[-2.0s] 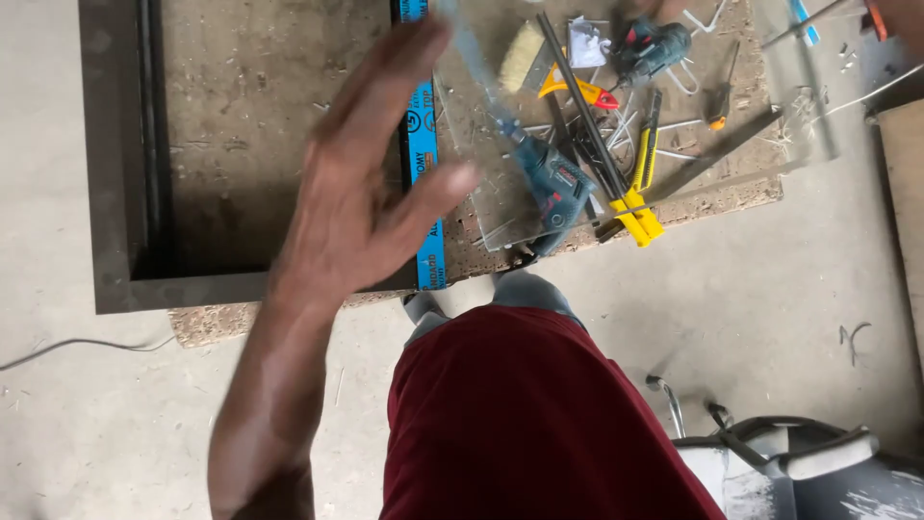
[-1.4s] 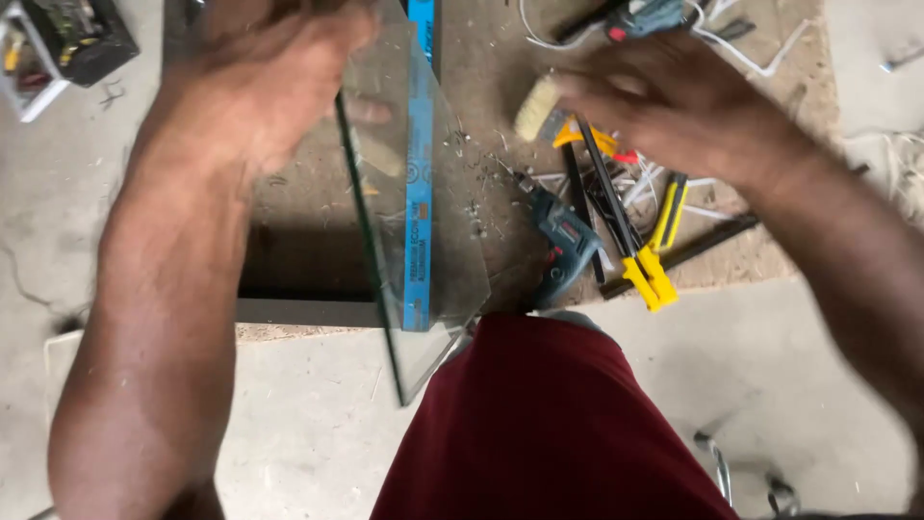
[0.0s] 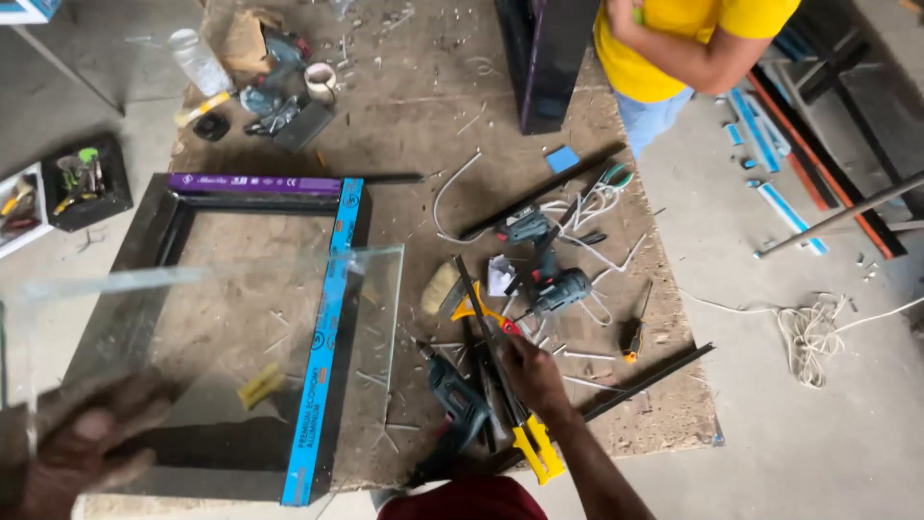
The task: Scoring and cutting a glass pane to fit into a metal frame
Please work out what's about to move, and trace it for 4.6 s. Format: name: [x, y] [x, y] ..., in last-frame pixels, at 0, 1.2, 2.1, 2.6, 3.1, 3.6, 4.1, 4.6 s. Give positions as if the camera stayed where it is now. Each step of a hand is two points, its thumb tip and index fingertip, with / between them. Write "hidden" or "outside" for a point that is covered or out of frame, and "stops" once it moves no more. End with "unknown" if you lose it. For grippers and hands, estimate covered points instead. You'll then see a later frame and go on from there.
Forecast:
clear glass pane: [209, 383] outside outside outside outside outside [296, 454] [265, 394]
yellow utility knife: hidden [453, 345] [534, 480] [603, 451] [611, 433] [625, 417] [492, 343] [445, 352]
left hand: [104, 413]/[124, 368] outside unknown
right hand: [503, 351]/[500, 335] [425, 290]/[421, 288] [524, 432]/[506, 427] [559, 443]/[547, 440] [539, 429]/[553, 431] [563, 411]/[562, 407] [442, 323]/[441, 314] [416, 314]/[427, 320]

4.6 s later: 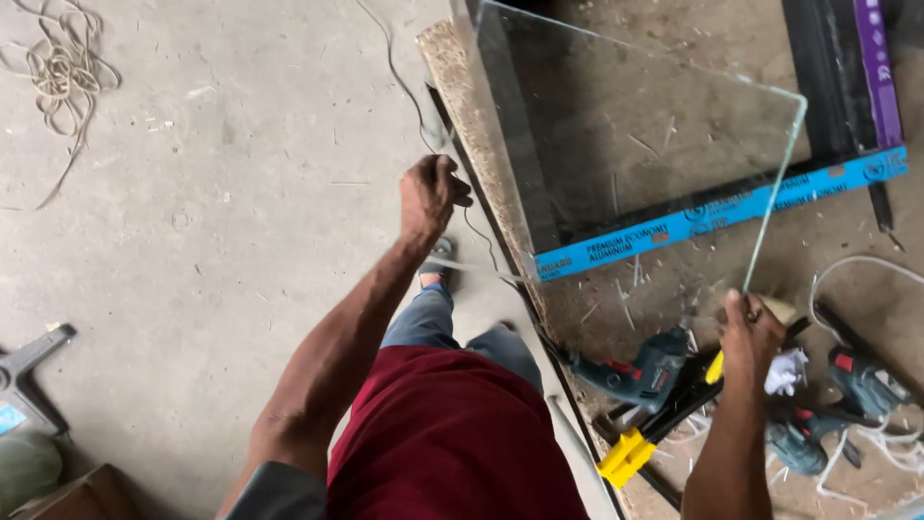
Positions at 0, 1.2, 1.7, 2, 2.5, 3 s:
clear glass pane: [614, 173] [563, 145] [568, 132] [568, 128] [562, 124] [567, 136]
yellow utility knife: [720, 357] [547, 37] [540, 31] [546, 40] [532, 28] [525, 62]
left hand: [444, 159]/[459, 173] [455, 140]/[467, 149] stops
right hand: [735, 297]/[723, 307] [540, 34]/[534, 12] [527, 28]/[517, 6] [518, 43]/[512, 19] [521, 22]/outside [512, 62]/[508, 33]

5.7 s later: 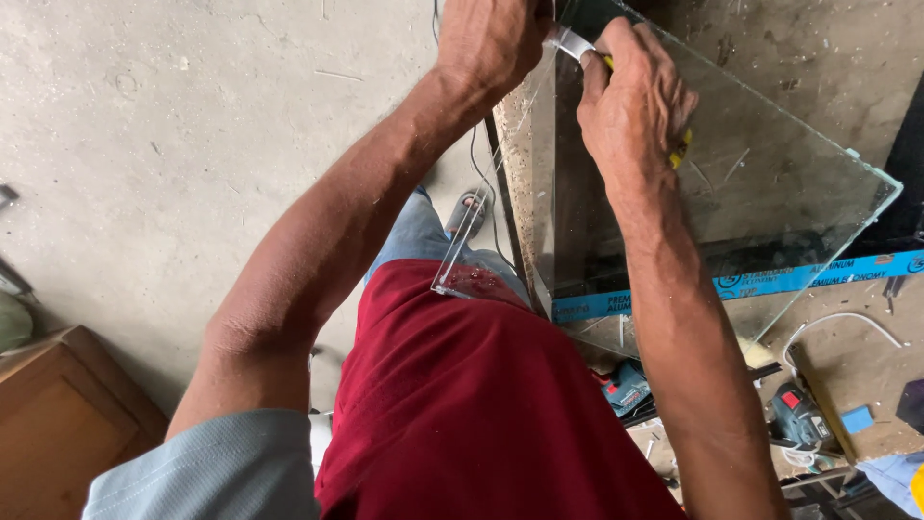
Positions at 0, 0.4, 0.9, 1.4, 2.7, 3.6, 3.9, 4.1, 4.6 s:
clear glass pane: hidden [635, 218] [606, 242] [595, 263] [596, 309] [608, 321] [597, 327] [607, 327] [626, 325]
yellow utility knife: [624, 84] [601, 123] [578, 165] [555, 207] [519, 282] [514, 290] [512, 291] [514, 293] [518, 299]
right hand: [588, 64]/[605, 62] [567, 99]/[582, 105] [545, 144]/[562, 152] [523, 189]/[535, 192] [479, 270]/[493, 272] [477, 279]/[488, 279] [476, 283]/[487, 284] [476, 286]/[485, 287] [475, 290]/[480, 291]

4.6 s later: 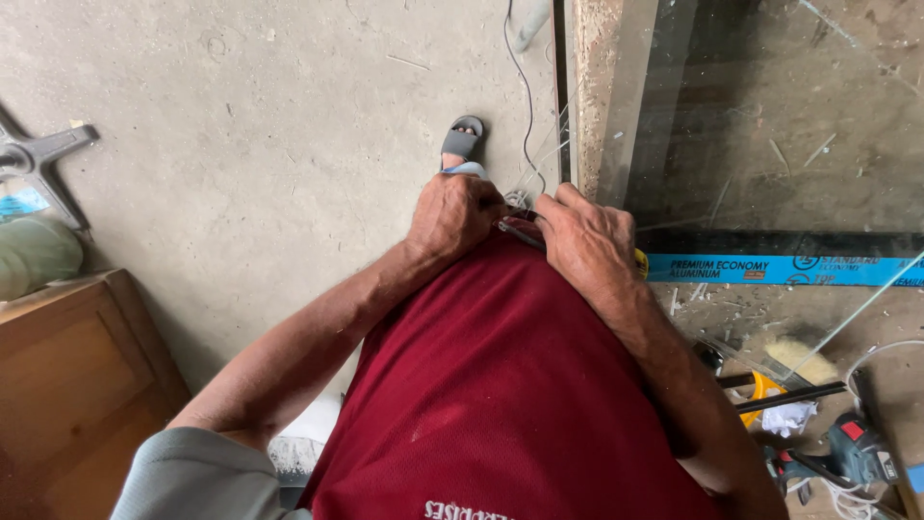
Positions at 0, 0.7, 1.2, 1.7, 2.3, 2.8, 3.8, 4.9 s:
clear glass pane: [744, 169] [623, 234] [449, 378] [449, 378] [706, 151] [730, 106] [887, 102] outside
yellow utility knife: [580, 234] [554, 217] [524, 225] [531, 211] [672, 201] [676, 171] [668, 169] [879, 270]
left hand: [501, 207]/[501, 205] [500, 207]/[496, 181] [446, 224]/[455, 218] [399, 144]/[396, 132] [564, 148]/[547, 141] [570, 108]/[559, 125] [644, 112]/[612, 130] outside
right hand: [537, 220]/[541, 223] [533, 221]/[541, 215] [500, 227]/[503, 222] [515, 207]/[513, 193] [680, 165]/[673, 158] [689, 133]/[677, 126] [643, 164]/[665, 137] outside

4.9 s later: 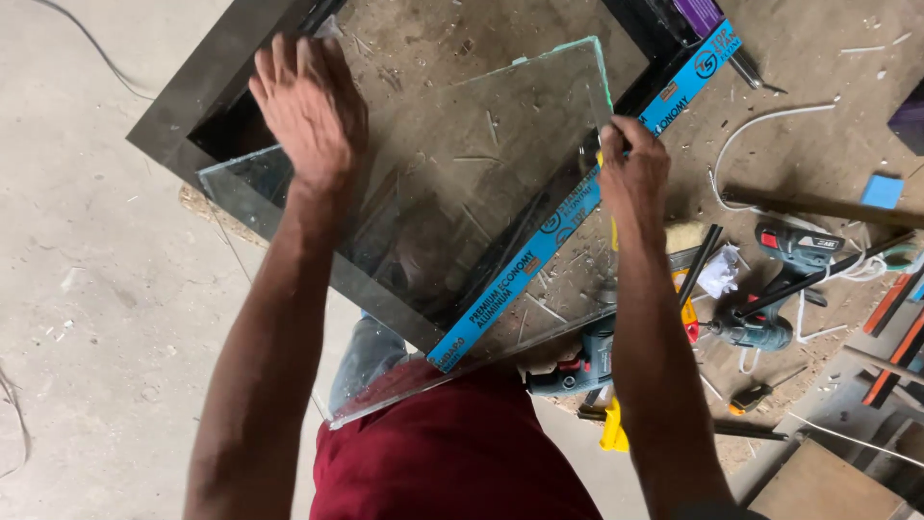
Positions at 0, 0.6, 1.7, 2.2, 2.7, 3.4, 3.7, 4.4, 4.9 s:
clear glass pane: [426, 224] [379, 166] [339, 217] [348, 223] [346, 227] [341, 251] [361, 260] [238, 297] [238, 302]
yellow utility knife: [605, 181] [617, 98] [665, 53] [631, 62] [597, 71] [460, 116] [362, 165] [421, 145] [368, 157]
left hand: [331, 52]/[325, 58] [421, 225]/[377, 178] [414, 227]/[366, 181] [419, 227]/[374, 179] [421, 229]/[373, 179] [420, 232]/[368, 181] [424, 231]/[373, 181] [304, 267]/[271, 263] [300, 271]/[273, 264]
right hand: [613, 130]/[609, 122] [606, 61]/[616, 85] [639, 47]/[642, 53] unknown

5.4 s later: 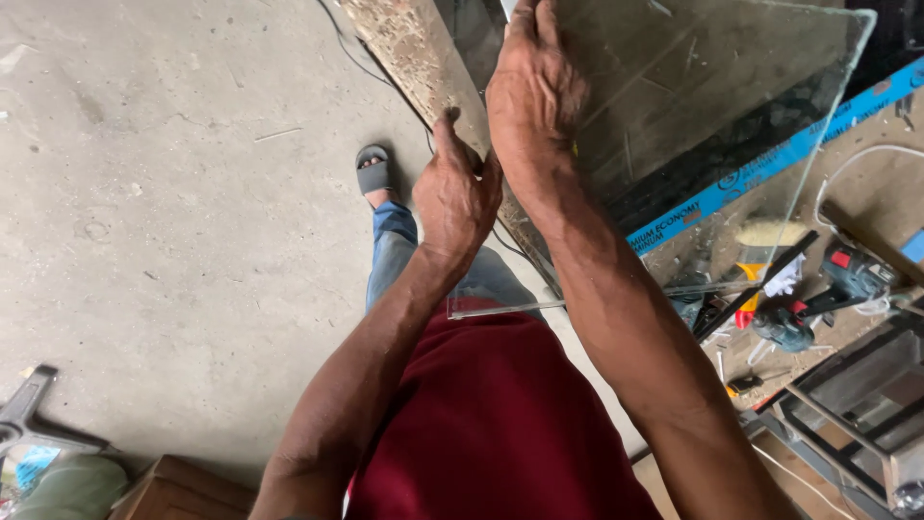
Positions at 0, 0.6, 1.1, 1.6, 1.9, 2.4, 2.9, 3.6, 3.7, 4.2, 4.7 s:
clear glass pane: [635, 144] [637, 143] [655, 149] [652, 154] [649, 158] [660, 147] [605, 139] [631, 162] [636, 162] stops
yellow utility knife: [527, 43] [568, 17] [496, 71] [810, 227] [825, 230] [776, 336] [747, 324] [721, 293] [725, 293] [711, 299] [738, 288]
left hand: [494, 145]/[457, 111] [510, 138]/[459, 114] [506, 138]/[453, 100] [554, 64]/outside [656, 68]/outside [653, 45]/outside [455, 217]/[449, 211] [475, 238]/[477, 260] stops
right hand: [518, 43]/[527, 1] [572, 23]/outside [504, 45]/outside [841, 183]/[826, 176] [868, 197]/[845, 187] [791, 321]/[781, 320] [760, 309]/[739, 308] [736, 278]/[716, 289] [738, 278]/[719, 288] [724, 293]/[701, 299] [752, 275]/[727, 284]

